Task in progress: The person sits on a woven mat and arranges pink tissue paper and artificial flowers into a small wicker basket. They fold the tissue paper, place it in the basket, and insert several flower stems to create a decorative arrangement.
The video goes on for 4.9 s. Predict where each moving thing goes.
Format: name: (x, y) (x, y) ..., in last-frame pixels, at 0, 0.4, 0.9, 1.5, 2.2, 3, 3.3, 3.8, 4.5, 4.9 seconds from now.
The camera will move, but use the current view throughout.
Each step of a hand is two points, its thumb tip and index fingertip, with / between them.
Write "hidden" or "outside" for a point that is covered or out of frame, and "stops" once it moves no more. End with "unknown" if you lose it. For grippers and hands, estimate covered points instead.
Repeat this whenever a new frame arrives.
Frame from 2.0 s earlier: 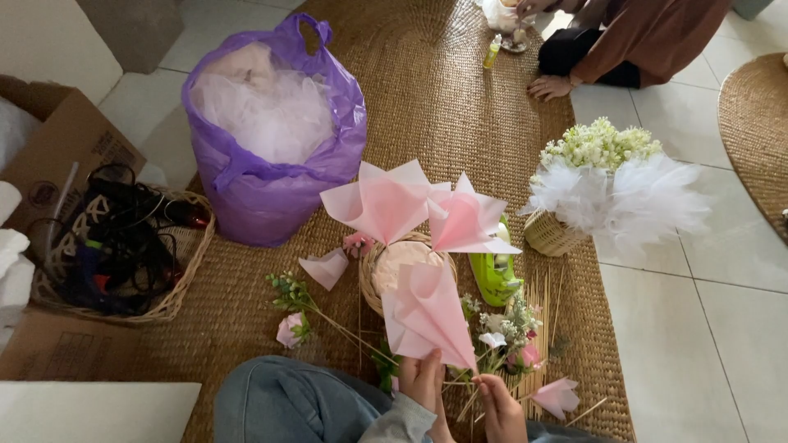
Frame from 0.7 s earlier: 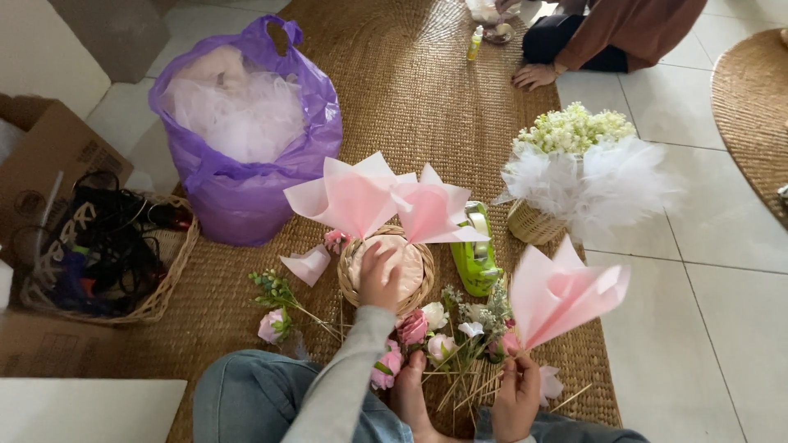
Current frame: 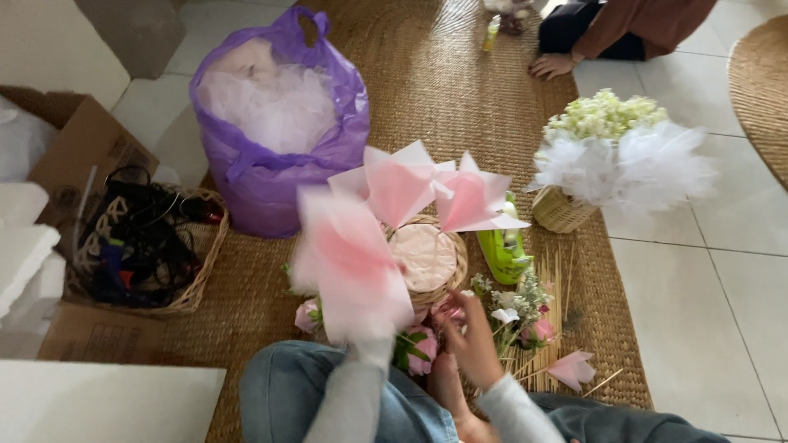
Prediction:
large pink tissue paper cone on a stick: (348, 267) (320, 236) (329, 215) (388, 184) (400, 185) (414, 175) (429, 177) (372, 165) (426, 227) (456, 230)
small round wicker basket with pink foam: (424, 260) (418, 254) (421, 245) (424, 238) (423, 235) (425, 225) (422, 223) (414, 216) stops
left hand: (409, 266)/(403, 255) (383, 222)/(377, 219) (387, 229)/(384, 223) (419, 220)/(421, 213) (425, 218)/(425, 212) (426, 212)/(427, 208) (428, 209)/(430, 205) (423, 221)/(422, 216) (435, 276)/(434, 283) (458, 292)/(442, 295)
right hand: (438, 315)/(448, 290) (408, 296)/(424, 268) (404, 292)/(420, 266) (402, 291)/(420, 265) (402, 291)/(420, 266) (402, 291)/(421, 265) (405, 292)/(421, 267) (407, 294)/(422, 266) (446, 317)/(441, 311) (450, 316)/(447, 320)

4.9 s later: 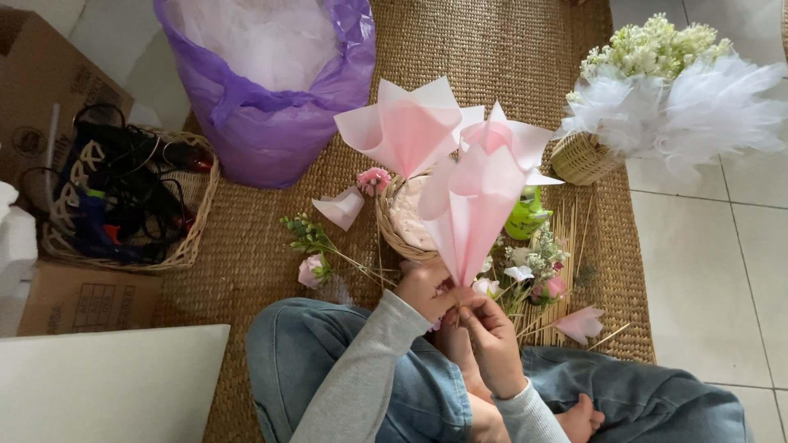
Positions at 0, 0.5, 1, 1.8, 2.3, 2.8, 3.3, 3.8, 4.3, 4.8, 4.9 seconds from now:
large pink tissue paper cone on a stick: (472, 212) (540, 304) (597, 178) (495, 153) (480, 132) (487, 134) (474, 144) (487, 128) (481, 134) (459, 136) (439, 138)
small round wicker basket with pink foam: (412, 217) (412, 217) (429, 226) (400, 222) (405, 221) (411, 220) (404, 225) (391, 228) (397, 233) (413, 234) (418, 234)
left hand: (474, 288)/(454, 287) (467, 267)/(473, 256) (423, 192)/(362, 167) (420, 187)/(402, 175) (419, 187)/(398, 175) (420, 188)/(400, 176) (417, 190)/(397, 178) (415, 190)/(400, 182) stops
right hand: (462, 310)/(459, 315) (468, 277)/(463, 271) (496, 234)/(496, 232) (448, 196)/(446, 195) (445, 192)/(445, 192) (452, 193)/(449, 193) (444, 194)/(441, 194) (446, 188)/(446, 188) (446, 195)/(446, 197) stops

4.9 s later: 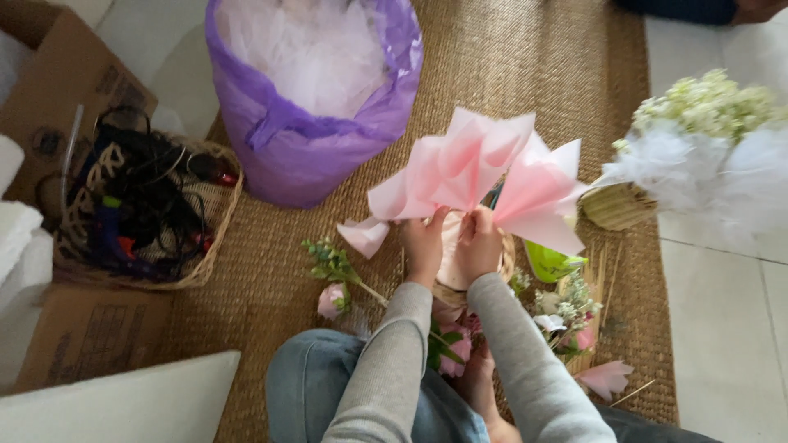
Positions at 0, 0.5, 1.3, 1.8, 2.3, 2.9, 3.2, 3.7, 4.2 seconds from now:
large pink tissue paper cone on a stick: (474, 158) (508, 156) (517, 159) (531, 165) (523, 167) (516, 169) (523, 180) stops
right hand: (470, 217)/(470, 218) (474, 213)/(477, 216) (479, 214)/(478, 219) (476, 213)/(481, 219) (472, 217)/(477, 226) (469, 222)/(472, 226) (478, 252)/(488, 249) (489, 227)/(495, 234) (485, 220)/(488, 228)

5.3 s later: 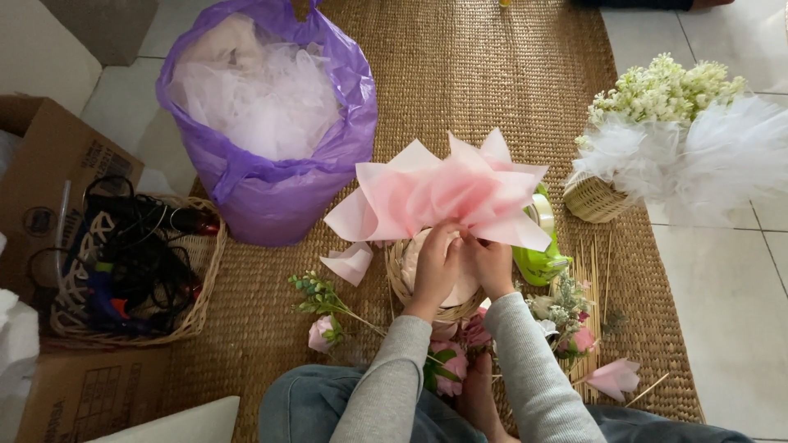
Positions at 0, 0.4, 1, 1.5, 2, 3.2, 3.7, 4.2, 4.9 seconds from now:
large pink tissue paper cone on a stick: (495, 197) (499, 194) (504, 196) (495, 206) (506, 206) (499, 201) (506, 204) (511, 242) (511, 242)
small round wicker basket with pink foam: (438, 271) (445, 266) (444, 269) (442, 270) (444, 272) (439, 276) (439, 276) (446, 275) (451, 284)
left hand: (459, 240)/(466, 229) (425, 244)/(428, 238) (417, 249)/(401, 241) (418, 251)/(403, 244) (418, 250)/(403, 245) (474, 254)/(468, 254) (449, 251)/(465, 249) (418, 242)/(404, 250) (413, 238)/(410, 245)
right hand: (461, 232)/(465, 231) (456, 234)/(468, 232) (459, 234)/(477, 242) (463, 234)/(471, 234) (457, 245)/(466, 233) (465, 240)/(474, 252) (457, 234)/(472, 242) (487, 291)/(498, 276) (458, 420)/(465, 410)

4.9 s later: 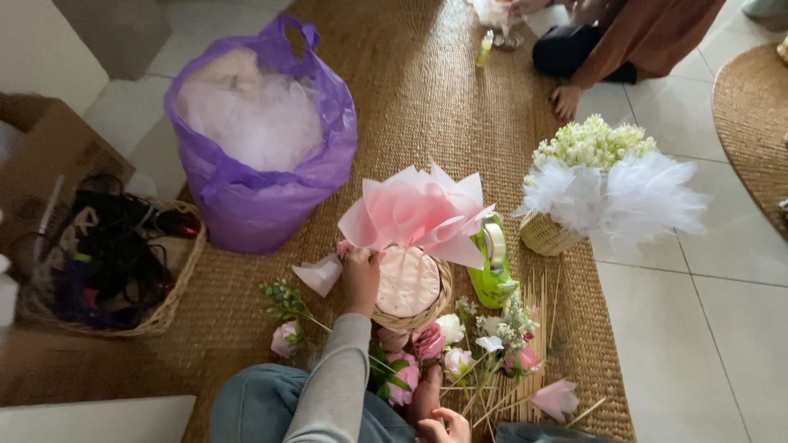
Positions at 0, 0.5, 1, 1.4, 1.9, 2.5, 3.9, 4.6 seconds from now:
small round wicker basket with pink foam: (408, 287) (381, 351) stops
small pink tissue paper cone on a stick: (555, 397) (555, 397) (555, 397) (555, 397) (496, 377) (543, 367) (337, 273) (334, 269)
left hand: (383, 253)/(380, 260) (295, 285)/(276, 266) outside outside outside (508, 398)/(501, 391) (355, 271)/(347, 262) (357, 270)/(356, 261)
right hand: (413, 433)/(420, 424) (430, 424)/(437, 404) (541, 367)/(563, 375) (528, 368)/(523, 366) (504, 366)/(509, 374) (548, 407)/(557, 409) (460, 388)/(458, 375) (457, 393)/(456, 381)

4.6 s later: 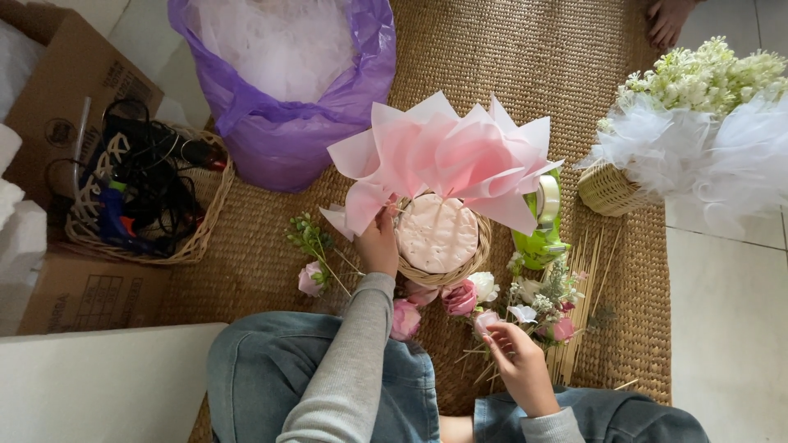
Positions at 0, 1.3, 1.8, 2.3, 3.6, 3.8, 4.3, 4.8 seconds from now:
small pink tissue paper cone on a stick: (364, 206) (387, 208) (383, 191) (377, 194) (394, 199) (410, 214) (370, 199) (357, 194)
left hand: (389, 208)/(389, 198) (402, 218)/(402, 204) (399, 205)/(393, 198) (402, 206)/(402, 199) (405, 206)/(392, 195) (415, 209)/(412, 207) (399, 203)/(396, 201) (399, 202)/(398, 204)
right hand: (485, 343)/(485, 330) (449, 302)/(448, 276) (448, 303)/(448, 276) stops

